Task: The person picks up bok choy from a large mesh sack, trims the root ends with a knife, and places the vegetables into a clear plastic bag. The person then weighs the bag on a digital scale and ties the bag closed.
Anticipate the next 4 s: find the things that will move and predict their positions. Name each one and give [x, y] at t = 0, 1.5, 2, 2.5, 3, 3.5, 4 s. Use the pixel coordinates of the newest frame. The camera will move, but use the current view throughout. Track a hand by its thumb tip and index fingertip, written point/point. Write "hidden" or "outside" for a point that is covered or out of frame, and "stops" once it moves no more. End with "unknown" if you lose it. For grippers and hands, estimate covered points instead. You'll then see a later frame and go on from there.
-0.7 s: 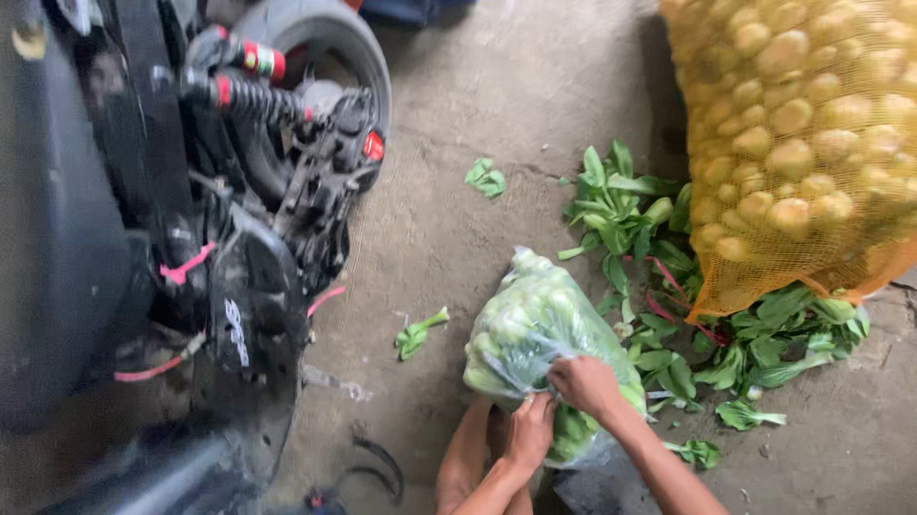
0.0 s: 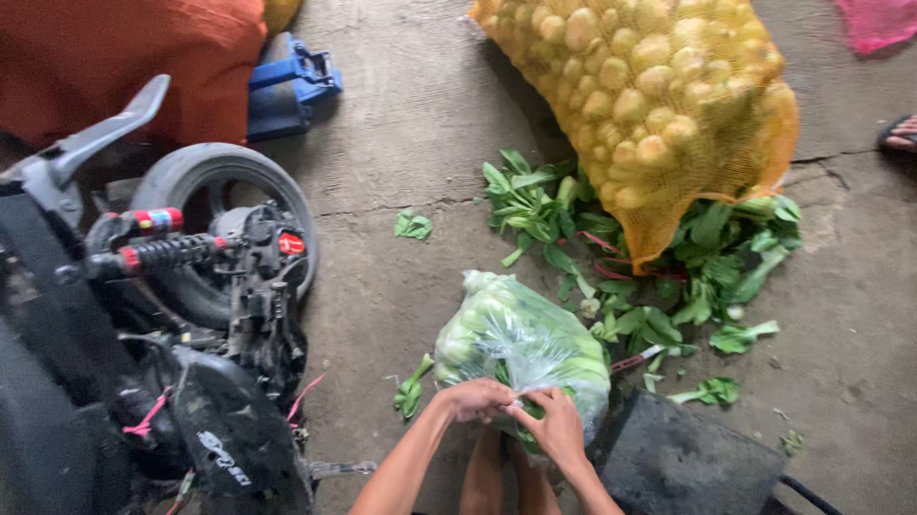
clear plastic bag of bok choy: [521, 353] [517, 355] [518, 356] [515, 359] [515, 351] [511, 340] [516, 333]
left hand: [516, 399]/[517, 410] [501, 400]/[507, 397] [503, 413]/[509, 421] [496, 426]/[503, 421] [482, 411]/[489, 411] [499, 385]/[493, 388] [516, 389]/[513, 381]
right hand: [511, 414]/[524, 393] [515, 406]/[523, 410] [513, 421]/[510, 416] [520, 444]/[516, 422] [534, 426]/[537, 412] [495, 413]/[502, 404] [518, 374]/[510, 364]

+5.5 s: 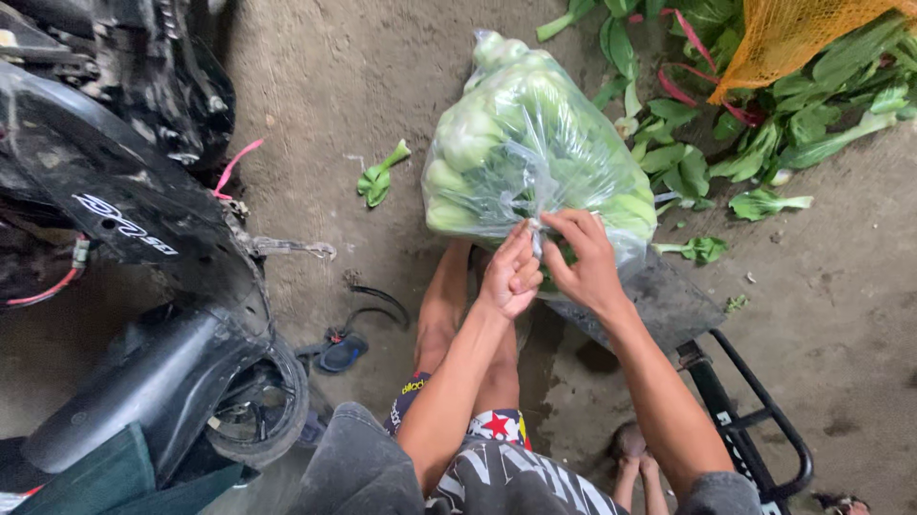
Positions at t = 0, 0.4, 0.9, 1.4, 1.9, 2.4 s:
clear plastic bag of bok choy: [537, 162] [531, 166] [534, 171] [539, 184] [524, 200] [487, 197]
left hand: [524, 235]/[531, 226] [518, 237]/[527, 231] [508, 246]/[510, 245] [467, 230]/[474, 217] [426, 229]/[427, 205] [395, 211]/[370, 207]
right hand: [547, 241]/[546, 217] [533, 239]/[539, 231] [559, 242]/[558, 232] [583, 319]/[586, 308] [570, 326]/[581, 312] [488, 285]/[483, 296]

